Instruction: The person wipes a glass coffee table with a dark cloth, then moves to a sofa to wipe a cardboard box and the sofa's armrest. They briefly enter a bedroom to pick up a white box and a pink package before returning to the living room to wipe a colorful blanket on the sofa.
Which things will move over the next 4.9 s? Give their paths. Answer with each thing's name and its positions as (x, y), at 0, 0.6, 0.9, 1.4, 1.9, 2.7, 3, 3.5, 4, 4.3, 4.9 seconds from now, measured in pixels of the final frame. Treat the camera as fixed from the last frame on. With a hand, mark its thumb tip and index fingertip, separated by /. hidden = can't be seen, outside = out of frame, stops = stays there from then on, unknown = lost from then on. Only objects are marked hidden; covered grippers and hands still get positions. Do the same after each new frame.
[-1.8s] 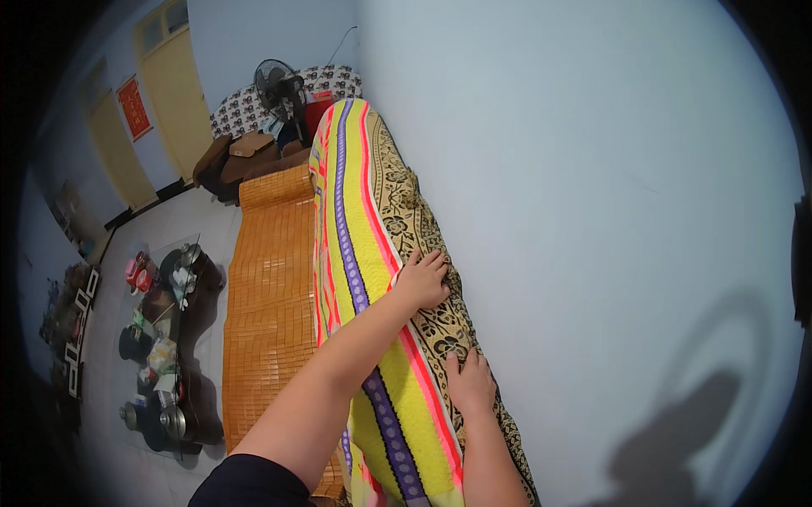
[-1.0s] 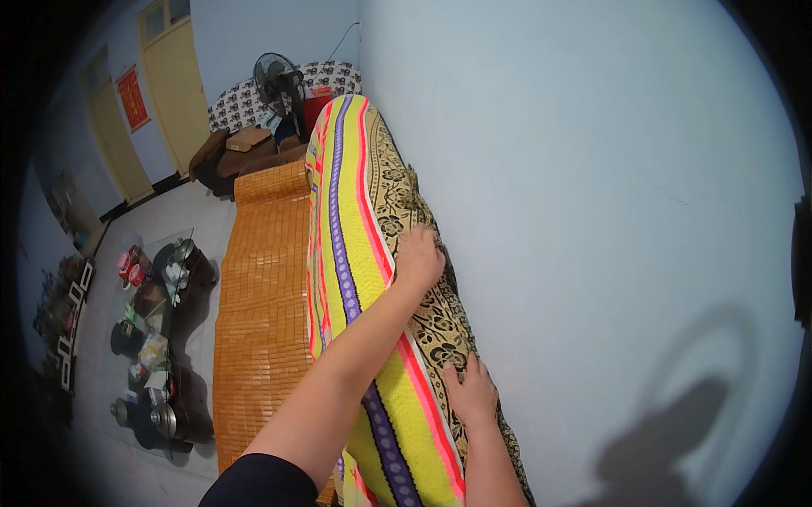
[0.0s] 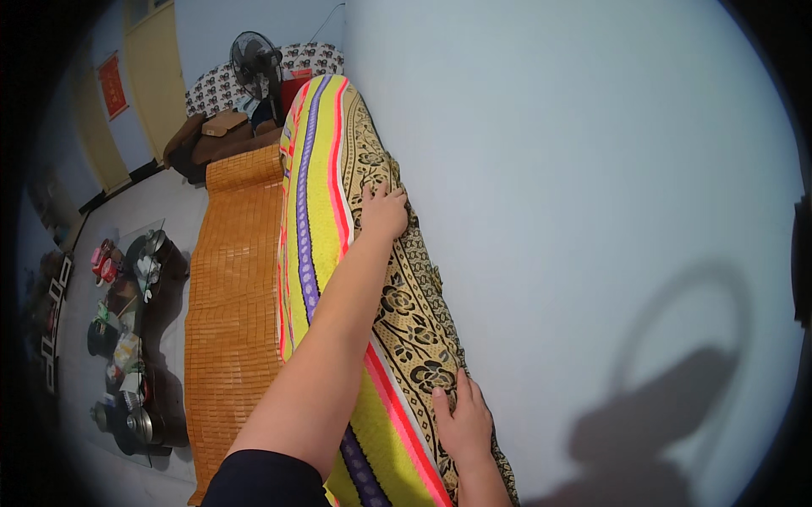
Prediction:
colorful striped blanket: (312, 247) (312, 247) (312, 247) (312, 247) (312, 247) (312, 247) (312, 247) (312, 247) (295, 233) (334, 275) (344, 251)
beige and black floral sofa cover: (410, 304) (410, 301) (410, 299) (407, 298) (406, 300) (404, 295) (406, 298) (407, 299) (266, 391) stops
left hand: (396, 208)/(400, 195) (400, 197)/(402, 190) (394, 203)/(391, 198) (417, 225)/(413, 224) (412, 245)/(410, 239) (419, 218)/(415, 220) (401, 193)/(396, 178) (401, 215)/(400, 207) (333, 230)/(327, 232) (351, 139)/(357, 147) (421, 231)/(408, 213)
right hand: (438, 391)/(465, 372) (440, 395)/(466, 373) (439, 401)/(466, 377) (438, 394)/(465, 373) (436, 393)/(462, 371) (436, 396)/(463, 372) (439, 403)/(465, 375) (436, 400)/(464, 369) (399, 437)/(421, 425) (434, 431)/(444, 431) (451, 429)/(466, 418)

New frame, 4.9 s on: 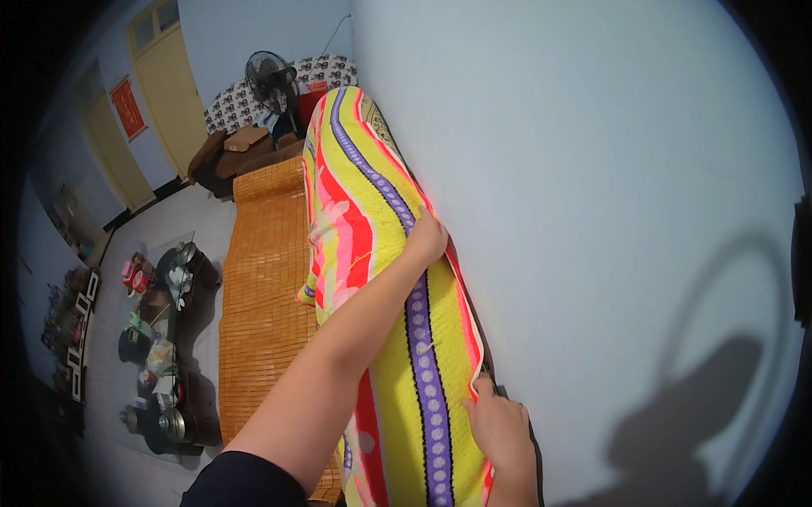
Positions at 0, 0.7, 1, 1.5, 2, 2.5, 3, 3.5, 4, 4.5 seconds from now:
colorful striped blanket: (368, 241) (364, 288) (357, 302) (344, 311) (338, 343) (335, 330) (329, 331) (301, 326) (317, 296) (409, 227)
left hand: (440, 227)/(428, 212) (375, 450)/(375, 451) (363, 464)/(357, 468) (372, 480)/(365, 467) outside outside outside outside outside (208, 494)/(214, 492)
right hand: (468, 404)/(482, 394) outside/(483, 501) outside/(476, 501) outside/(547, 494) (553, 505)/(572, 490) (546, 499)/(552, 485) outside/(437, 493) outside outside outside

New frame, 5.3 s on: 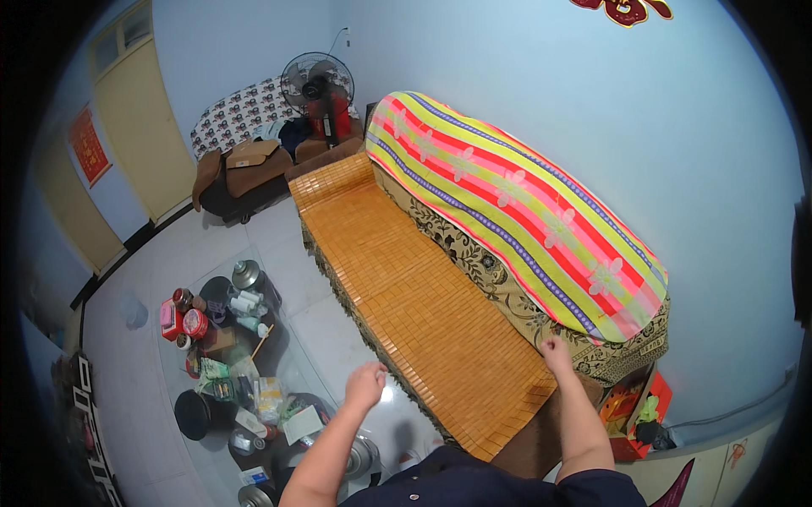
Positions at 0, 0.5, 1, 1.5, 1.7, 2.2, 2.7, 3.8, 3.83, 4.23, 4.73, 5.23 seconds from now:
colorful striped blanket: (510, 190) (510, 190) (510, 190) (510, 190) (510, 190) (463, 178) (466, 176) (443, 142) (443, 141) (448, 161) (451, 177) (509, 213)
left hand: (381, 375)/(381, 370) (354, 274)/(357, 265) (412, 186)/(417, 182) (417, 123)/(423, 122) (436, 111)/(441, 107) (461, 100)/(460, 99) (461, 112)/(459, 107) (436, 111)/(439, 110) (434, 110)/(437, 110) (421, 101)/(420, 101) (422, 91)/(421, 90) (423, 110)/(429, 101)
right hand: (540, 342)/(544, 342) (529, 241)/(535, 233) (492, 180)/(501, 169) (496, 159)/(511, 158) (496, 164)/(513, 162) (496, 164)/(512, 161) (505, 155)/(516, 149) (472, 130)/(479, 127) stops

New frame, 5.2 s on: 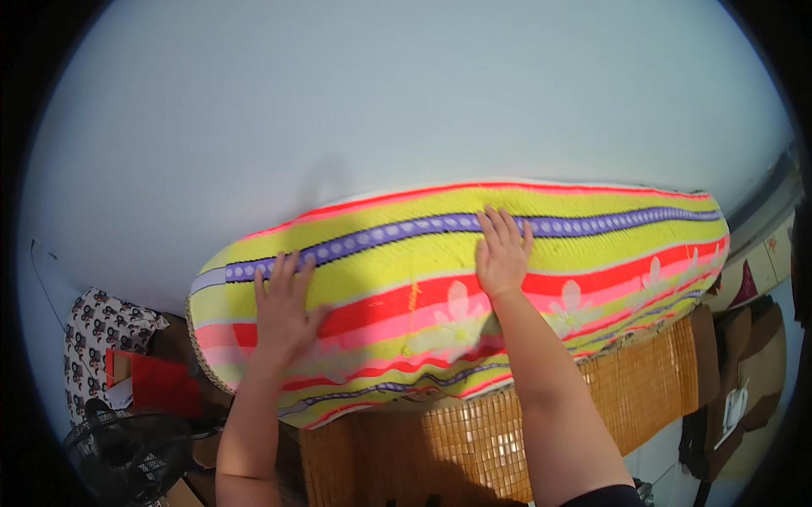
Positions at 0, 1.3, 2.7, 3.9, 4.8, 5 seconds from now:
left hand: (313, 293)/(295, 255) (480, 441)/(482, 431) (714, 406)/(713, 396) (676, 256)/(681, 222) (668, 253)/(675, 219) (667, 255)/(674, 219)
right hand: (483, 242)/(484, 216) (562, 459)/(557, 441) (724, 404)/(710, 398) (689, 321)/(686, 319) (709, 295)/(710, 293) (705, 291)/(705, 291)

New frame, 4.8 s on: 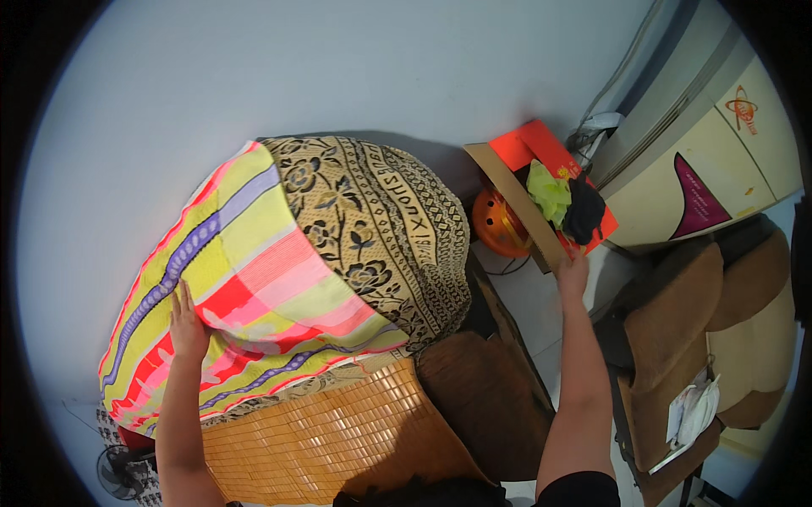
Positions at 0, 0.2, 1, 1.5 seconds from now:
dark cloth: (584, 212) (584, 212) (589, 448) hidden
left hand: (207, 325)/(184, 282) (208, 327)/(181, 284) (200, 309)/(189, 274) (290, 416)/(256, 394)
right hand: (563, 255)/(572, 248) (573, 235)/(581, 230) (617, 421)/(640, 402) unknown

